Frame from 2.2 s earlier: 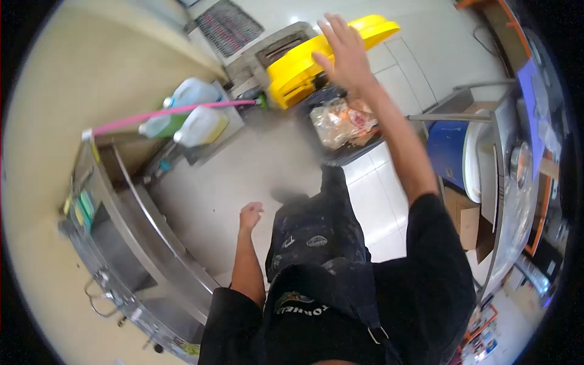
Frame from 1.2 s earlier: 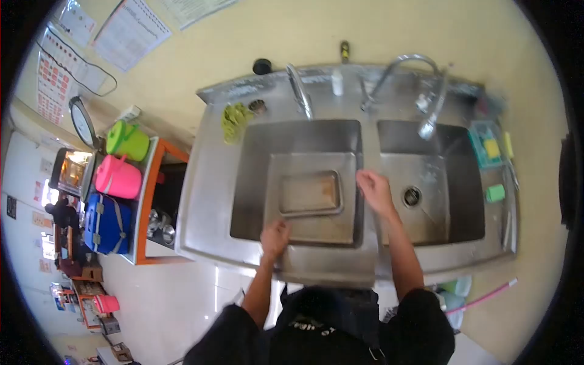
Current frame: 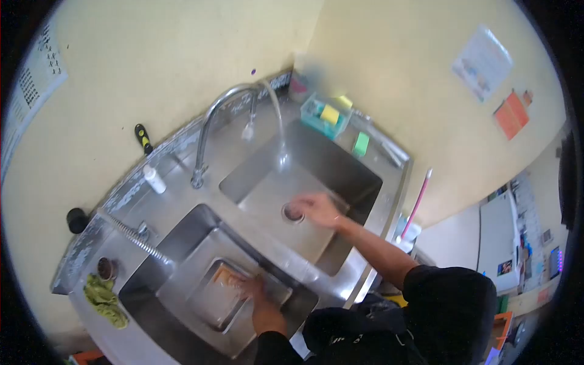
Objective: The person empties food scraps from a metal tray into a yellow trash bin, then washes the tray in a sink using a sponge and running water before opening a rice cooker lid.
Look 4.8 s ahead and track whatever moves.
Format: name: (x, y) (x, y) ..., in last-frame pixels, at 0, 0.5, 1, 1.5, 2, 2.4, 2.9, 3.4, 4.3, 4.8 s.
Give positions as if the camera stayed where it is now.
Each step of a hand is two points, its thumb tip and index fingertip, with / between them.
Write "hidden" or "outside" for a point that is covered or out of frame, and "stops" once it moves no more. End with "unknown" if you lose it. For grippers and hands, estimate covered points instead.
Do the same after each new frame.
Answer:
rectangular metal tray: (222, 292) (214, 320) (324, 292) (310, 208) (302, 216) (299, 230) (297, 227) (297, 232) stops
yellow dish sponge: (329, 114) (330, 113) (307, 111) (338, 130) (300, 183) (297, 191) (294, 201) (291, 210) (290, 216) (290, 219)
left hand: (259, 270)/(233, 274) (210, 334)/(215, 343) (413, 271)/(381, 317) (326, 229)/(325, 226) (296, 224)/(282, 229) (291, 239)/(284, 244) (292, 235)/(286, 239) (298, 246)/(283, 247) (300, 248)/(294, 251) (303, 244)/(298, 249)
right hand: (296, 205)/(291, 204) (327, 108)/(331, 103) (307, 114)/(307, 107) (332, 125)/(333, 120) (302, 183)/(301, 178) (278, 217)/(274, 208) (281, 212)/(278, 206) (300, 219)/(292, 219) (313, 232)/(304, 229) (294, 229)/(286, 221)

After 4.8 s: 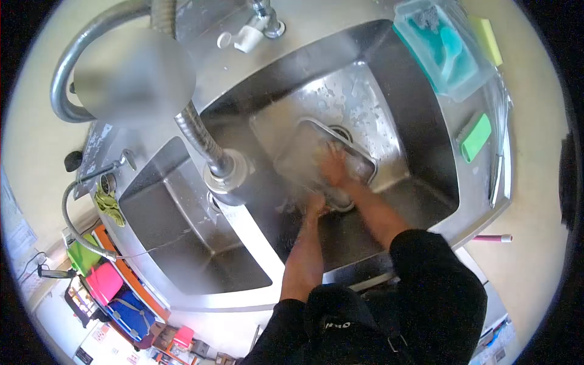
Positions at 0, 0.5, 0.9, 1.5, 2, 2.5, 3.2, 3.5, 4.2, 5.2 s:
rectangular metal tray: (324, 164) (301, 153) (328, 166) (323, 150) (331, 186) (333, 168) (315, 190) (314, 189) (310, 189) (330, 191)
yellow dish sponge: (324, 153) (322, 161) (321, 167) (385, 133) (317, 132) (376, 135) (439, 7) (442, 40) stops
white faucet handle: (244, 38) (244, 38) (244, 38) (244, 38) (244, 38) (244, 38) (244, 38) (258, 43) (234, 40) (234, 40)
left hand: (323, 192)/(318, 190) (297, 178)/(296, 177) (312, 167)/(308, 169) (311, 170)/(313, 169) (341, 177)/(335, 169) (303, 188)/(305, 179) (313, 221)/(312, 203) (309, 216)/(309, 195) (243, 202)/(190, 202) (305, 224)/(308, 200)
right hand: (321, 169)/(317, 155) (317, 166)/(311, 153) (311, 163)/(319, 160) (388, 165)/(384, 146) (332, 208)/(328, 186) (362, 190)/(361, 164) (437, 13)/(452, 15) (254, 83)/(241, 47) (345, 186)/(341, 167) (359, 182)/(353, 163)

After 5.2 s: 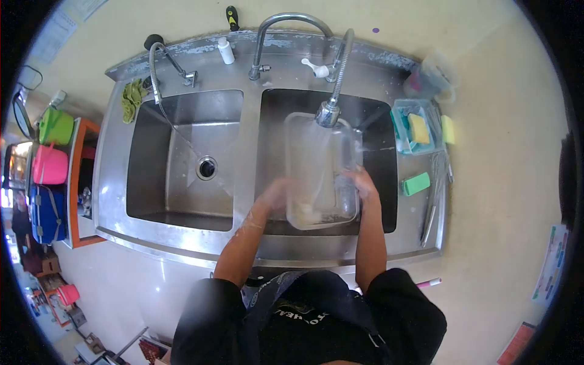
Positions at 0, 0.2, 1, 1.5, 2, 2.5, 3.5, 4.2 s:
rectangular metal tray: (321, 171) (301, 164) (300, 177) (298, 175) (297, 153) (321, 178) (344, 168) (312, 155)
left hand: (296, 182)/(302, 174) (311, 183)/(290, 166) (214, 96)/(214, 101) (193, 70)/(186, 68) (255, 128)/(268, 132) (300, 184)/(304, 178) (320, 131)/(322, 130) (293, 159)/(295, 158)
right hand: (342, 171)/(340, 163) (307, 171)/(313, 163) (326, 197)/(330, 182) (321, 191)/(330, 172) (327, 185)/(328, 166) (287, 156)/(289, 137) (364, 187)/(361, 184) (356, 176)/(366, 169)

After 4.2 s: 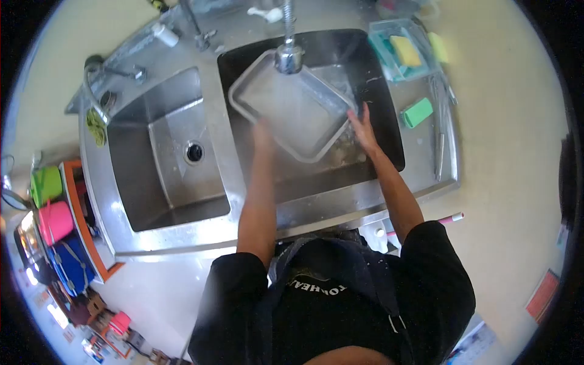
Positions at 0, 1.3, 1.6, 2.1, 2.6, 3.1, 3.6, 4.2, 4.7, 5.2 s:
rectangular metal tray: (292, 107) (306, 125) (314, 103) (312, 132) (313, 123) (301, 105) (309, 124) (306, 121) (307, 101) (308, 102)
left hand: (272, 118)/(275, 115) (329, 88)/(328, 95) (280, 112)/(281, 115) (281, 131)/(283, 144) (262, 133)/(269, 133) (322, 107)/(310, 97) (267, 98)/(272, 96) (261, 105)/(273, 116) (284, 98)/(294, 100) (298, 116)/(299, 112)
right hand: (347, 117)/(357, 106) (329, 143)/(346, 111) (313, 151)/(314, 120) (305, 107)/(309, 101) (329, 79)/(335, 91) (316, 84)/(312, 94) (305, 94)/(313, 87) (303, 92)/(310, 93) (308, 132)/(305, 128) (297, 117)/(297, 99)

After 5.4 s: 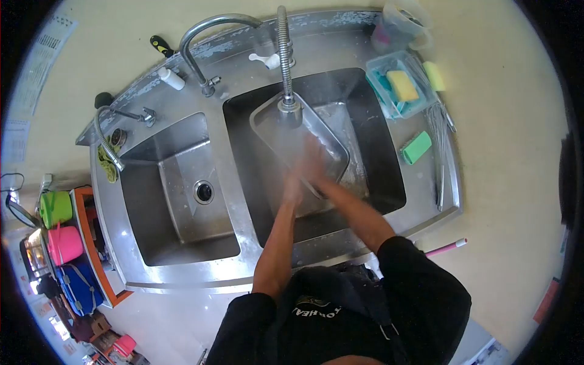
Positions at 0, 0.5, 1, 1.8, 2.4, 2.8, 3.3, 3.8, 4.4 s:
rectangular metal tray: (299, 144) (324, 154) (341, 163) (314, 162) (309, 171) (285, 160) (272, 178) (335, 181) (261, 303)
left hand: (296, 161)/(291, 156) (325, 172)/(319, 166) (298, 135)/(290, 135) (285, 167)/(287, 177) (289, 181)/(287, 172) (266, 182)/(264, 174) (248, 192)/(251, 183) (258, 286)/(286, 269) outside/(195, 360)
right hand: (296, 156)/(306, 138) (354, 167)/(354, 144) (396, 158)/(400, 162) (334, 163)/(337, 165) (312, 160)/(315, 156) (256, 70)/(255, 55) (299, 98)/(298, 89) (383, 159)/(374, 167) (249, 355)/(271, 332)

